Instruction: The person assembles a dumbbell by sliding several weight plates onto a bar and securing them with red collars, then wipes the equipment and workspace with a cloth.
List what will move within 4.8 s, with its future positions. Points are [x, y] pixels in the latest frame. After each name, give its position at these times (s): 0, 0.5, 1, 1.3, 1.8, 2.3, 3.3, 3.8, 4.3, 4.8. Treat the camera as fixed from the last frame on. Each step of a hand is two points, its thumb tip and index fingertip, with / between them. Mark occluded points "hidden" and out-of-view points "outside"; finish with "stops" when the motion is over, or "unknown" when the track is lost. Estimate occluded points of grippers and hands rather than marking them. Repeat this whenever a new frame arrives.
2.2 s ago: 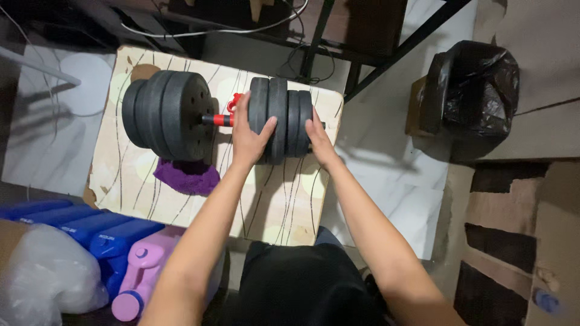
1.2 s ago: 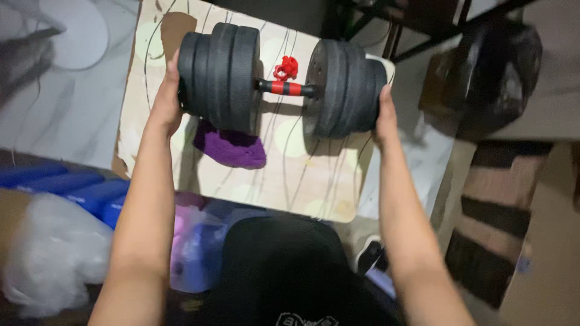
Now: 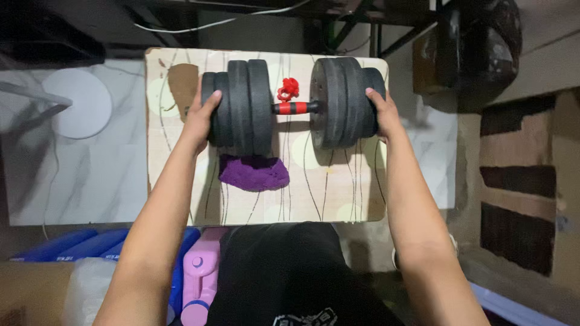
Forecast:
black dumbbell with red handle: [292, 108] [294, 103] [311, 99] stops
red dumbbell collar: [285, 94] [285, 94] hidden hidden hidden [305, 122] [221, 135] [228, 108] stops
red dumbbell collar: [291, 87] [291, 87] hidden hidden hidden [310, 115] [286, 103] [285, 105] [281, 107] [278, 108]
left hand: [217, 95]/[205, 77] [215, 108]/[202, 93] [308, 89]/[312, 72] [304, 86]/[300, 71] [304, 75]/[302, 70] [322, 126]/[309, 102] [227, 139]/[221, 132] [220, 98]/[230, 103] [225, 97]/[231, 105] [221, 97]/[227, 108]
right hand: [372, 92]/[374, 87] [391, 105]/[383, 99] [369, 90]/[382, 69] [334, 104]/[351, 62] [339, 102]/[355, 61] [320, 99]/[308, 98] [264, 105]/[258, 96] stops

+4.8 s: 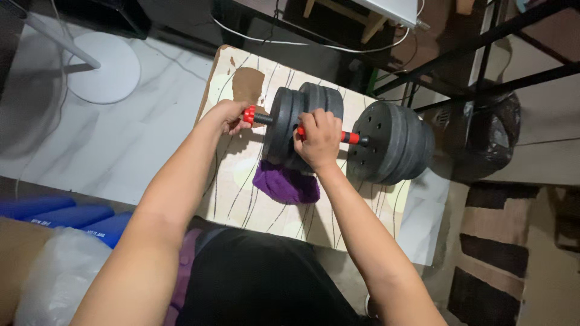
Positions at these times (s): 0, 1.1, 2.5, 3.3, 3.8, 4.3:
red dumbbell collar: [301, 132] [301, 129] [302, 131] [304, 129] [332, 113] [329, 122]
left hand: [248, 104]/[249, 116] [255, 120]/[259, 105] [254, 100]/[249, 125] [258, 101]/[256, 118] [259, 109]/[254, 122] [259, 110]/[260, 115]
right hand: [300, 130]/[301, 118] [299, 128]/[300, 115] [300, 129]/[300, 118] [301, 128]/[304, 116] [327, 119]/[341, 106] [322, 133]/[336, 112]

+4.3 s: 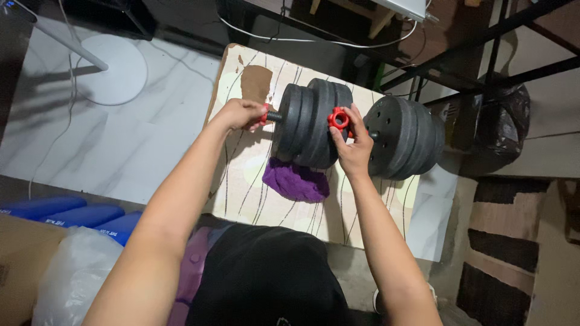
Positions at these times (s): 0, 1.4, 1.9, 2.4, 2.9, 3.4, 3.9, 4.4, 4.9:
left hand: [267, 107]/[268, 112] [272, 125]/[273, 94] [268, 111]/[269, 109] [266, 99]/[262, 120] [261, 93]/[259, 117] [264, 118]/[268, 100] [269, 119]/[269, 111] [272, 101]/[270, 122] [268, 101]/[267, 124]

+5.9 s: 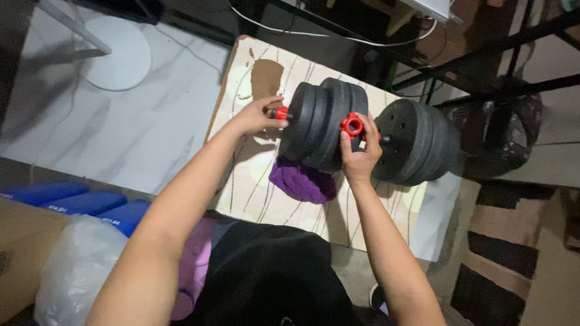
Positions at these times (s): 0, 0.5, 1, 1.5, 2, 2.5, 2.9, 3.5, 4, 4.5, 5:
left hand: [284, 124]/[282, 99] [291, 122]/[285, 84] [276, 107]/[278, 105] [283, 105]/[282, 90] [278, 126]/[279, 107] [284, 106]/[278, 117] [282, 116]/[284, 96] [284, 114]/[282, 99] [285, 128]/[288, 100] [284, 105]/[282, 117] [287, 108]/[283, 116]

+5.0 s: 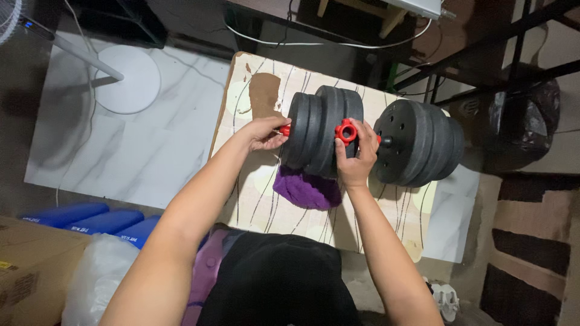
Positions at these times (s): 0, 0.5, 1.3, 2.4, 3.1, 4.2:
left hand: [288, 120]/[285, 128] [288, 137]/[288, 119] [291, 116]/[287, 131] [290, 129]/[288, 124] [290, 125]/[288, 131] [288, 133]/[288, 127]

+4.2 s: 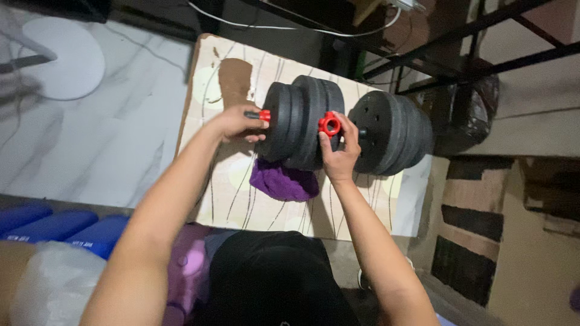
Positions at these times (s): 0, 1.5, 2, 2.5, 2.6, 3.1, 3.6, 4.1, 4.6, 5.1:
red dumbbell collar: [265, 116] [265, 120] [265, 117] [277, 129] [277, 129] hidden hidden hidden hidden hidden
red dumbbell collar: [330, 125] [331, 126] [330, 127] [344, 138] [358, 143] [427, 177] [410, 160] [399, 152] [397, 149] [393, 150]
left hand: [264, 126]/[264, 120] [266, 135]/[264, 120] [265, 133]/[263, 111] [327, 149]/[336, 138] [342, 155]/[353, 144] [417, 197]/[436, 183] [427, 157]/[419, 127] [414, 151]/[419, 131] [420, 156]/[422, 132] [420, 154]/[421, 133]
right hand: [322, 133]/[337, 116] [322, 134]/[337, 116] [321, 135]/[336, 117] [336, 146]/[349, 129] [349, 151]/[363, 137] [413, 182]/[421, 168] [406, 166]/[410, 155] [396, 160]/[400, 148] [395, 156]/[400, 144] [400, 147]/[393, 143]

